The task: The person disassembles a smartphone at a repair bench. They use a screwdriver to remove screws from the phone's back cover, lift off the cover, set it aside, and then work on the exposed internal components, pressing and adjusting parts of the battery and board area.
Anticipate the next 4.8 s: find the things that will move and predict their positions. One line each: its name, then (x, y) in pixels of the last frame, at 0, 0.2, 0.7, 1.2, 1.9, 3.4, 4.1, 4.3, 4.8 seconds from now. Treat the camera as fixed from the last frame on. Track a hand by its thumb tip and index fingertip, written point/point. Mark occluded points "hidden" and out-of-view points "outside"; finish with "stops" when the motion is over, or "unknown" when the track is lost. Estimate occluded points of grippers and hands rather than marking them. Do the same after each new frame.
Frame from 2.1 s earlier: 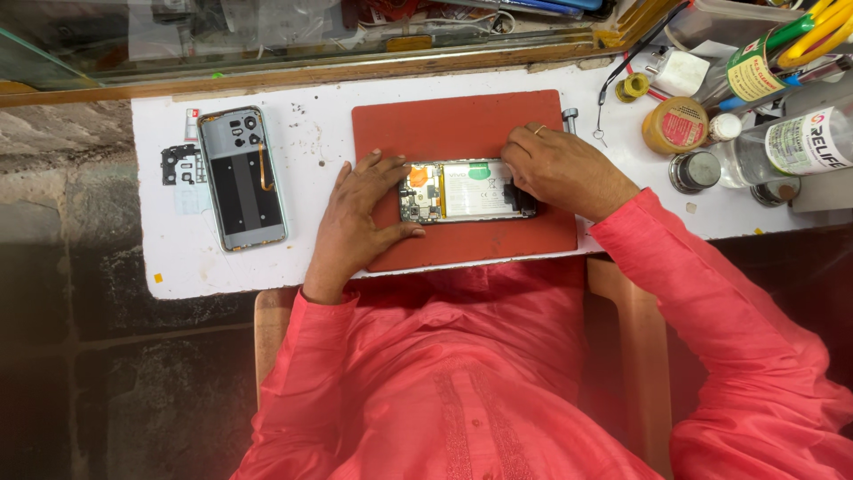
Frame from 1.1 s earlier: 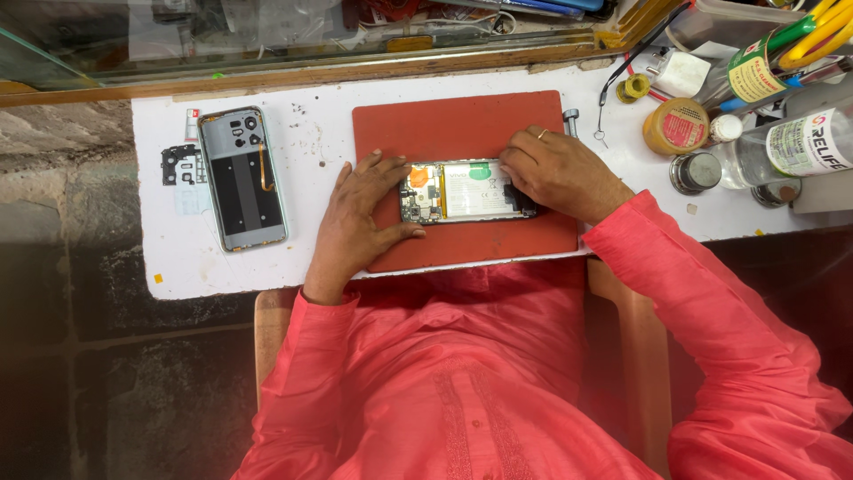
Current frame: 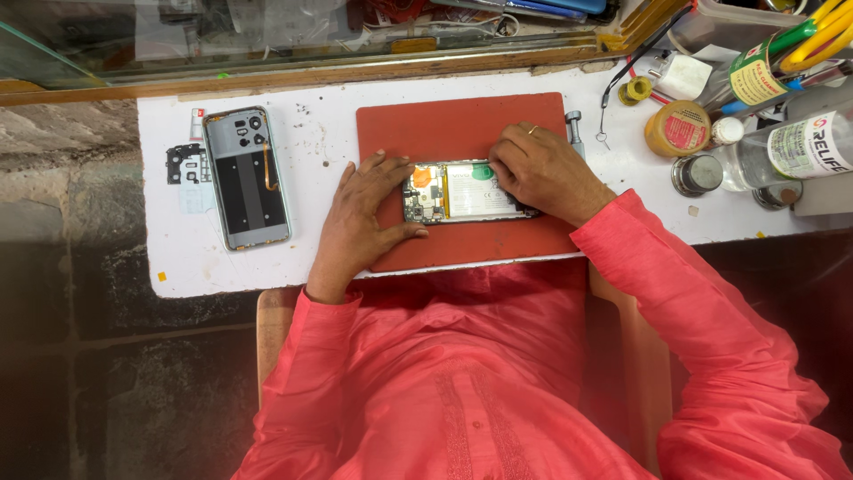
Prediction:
right hand: (495, 163)/(501, 158) (495, 161)/(502, 157) (483, 173)/(484, 165) (478, 173)/(480, 166) (483, 168)/(478, 159) (469, 166)/(478, 160) (469, 172)/(474, 169) (468, 170)/(472, 162) (471, 158)/(470, 152)

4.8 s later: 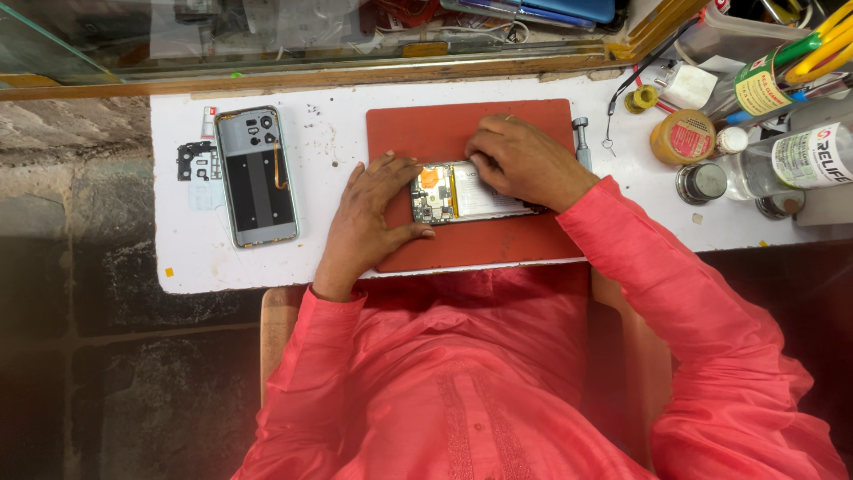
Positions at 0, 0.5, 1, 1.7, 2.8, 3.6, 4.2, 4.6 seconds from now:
right hand: (476, 163)/(476, 157) (486, 162)/(489, 157) (502, 156)/(498, 147) (516, 210)/(524, 197) (471, 246)/(479, 201) (501, 178)/(510, 170) (494, 174)/(505, 166) (494, 168)/(503, 165)

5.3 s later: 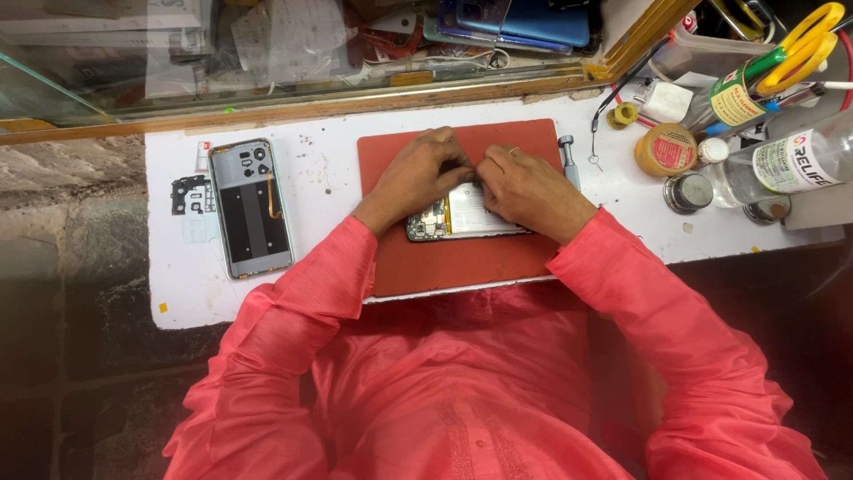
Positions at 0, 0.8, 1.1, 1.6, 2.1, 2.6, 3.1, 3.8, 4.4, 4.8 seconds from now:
left hand: (474, 175)/(464, 169) (470, 178)/(461, 172) (469, 178)/(459, 170) (469, 177)/(459, 171) (468, 183)/(459, 178) (466, 201)/(461, 195) (467, 204)/(464, 197) (467, 202)/(464, 194) (510, 179)/(465, 223) (518, 187)/(480, 208)
right hand: (491, 185)/(491, 175) (507, 189)/(512, 181) (526, 220)/(537, 212) (522, 204)/(536, 209) (512, 219)/(520, 217) (518, 191)/(457, 226) (503, 184)/(466, 217) (491, 198)/(462, 216) stops

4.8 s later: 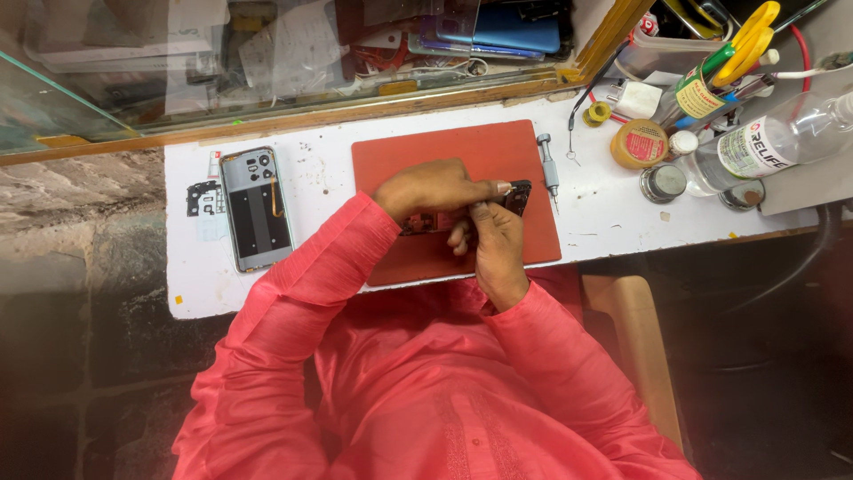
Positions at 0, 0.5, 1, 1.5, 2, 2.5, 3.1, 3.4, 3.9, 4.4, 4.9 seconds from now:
left hand: (508, 186)/(475, 209) (507, 184)/(470, 216) (504, 188)/(457, 222) (505, 189)/(463, 218) (500, 183)/(461, 215) (494, 175)/(467, 199) (497, 176)/(471, 188) (498, 176)/(468, 190) (485, 166)/(465, 180) (453, 194)/(461, 177) (451, 183)/(460, 174)
right hand: (478, 194)/(457, 217) (477, 193)/(454, 214) (479, 198)/(456, 221) (480, 198)/(464, 225) (476, 194)/(451, 215) (471, 182)/(446, 205) (475, 177)/(457, 208) (475, 179)/(459, 211) (438, 246)/(432, 275) (473, 231)/(461, 234) (486, 216)/(471, 202)

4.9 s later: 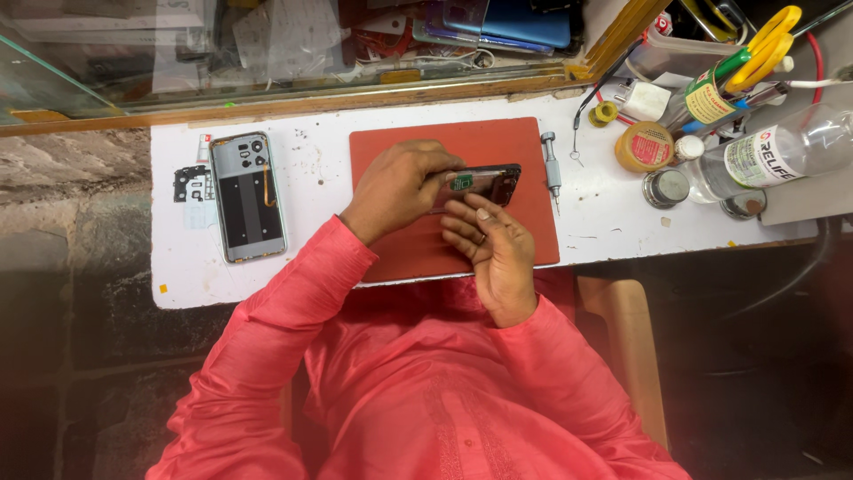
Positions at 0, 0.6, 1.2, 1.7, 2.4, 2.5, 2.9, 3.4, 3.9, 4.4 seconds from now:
right hand: (484, 212)/(468, 198) (480, 185)/(452, 189) (470, 181)/(443, 195) (467, 179)/(447, 204) (471, 184)/(454, 216) (471, 184)/(458, 218) (470, 186)/(454, 217) (434, 262)/(421, 282) (473, 207)/(458, 194) (458, 177)/(440, 189)

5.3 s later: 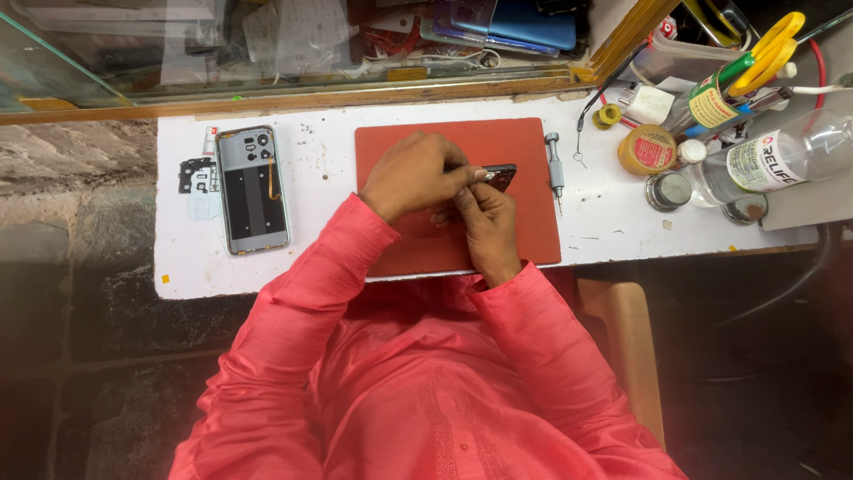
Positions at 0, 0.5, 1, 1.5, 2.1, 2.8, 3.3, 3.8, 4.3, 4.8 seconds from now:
left hand: (477, 172)/(460, 179) (481, 171)/(467, 175) (482, 174)/(471, 177) (481, 176)/(470, 180) (482, 177)/(469, 183) (437, 186)/(444, 160) (441, 173)/(447, 160) (445, 175)/(445, 164) (431, 165)/(434, 150) (419, 162)/(421, 144)
right hand: (459, 181)/(441, 194) (465, 177)/(450, 200) (467, 180)/(453, 205) (466, 182)/(455, 208) (468, 185)/(454, 209) (462, 177)/(445, 195) (464, 180)/(449, 194) (466, 182)/(451, 195) (466, 175)/(450, 189) (467, 170)/(450, 184)

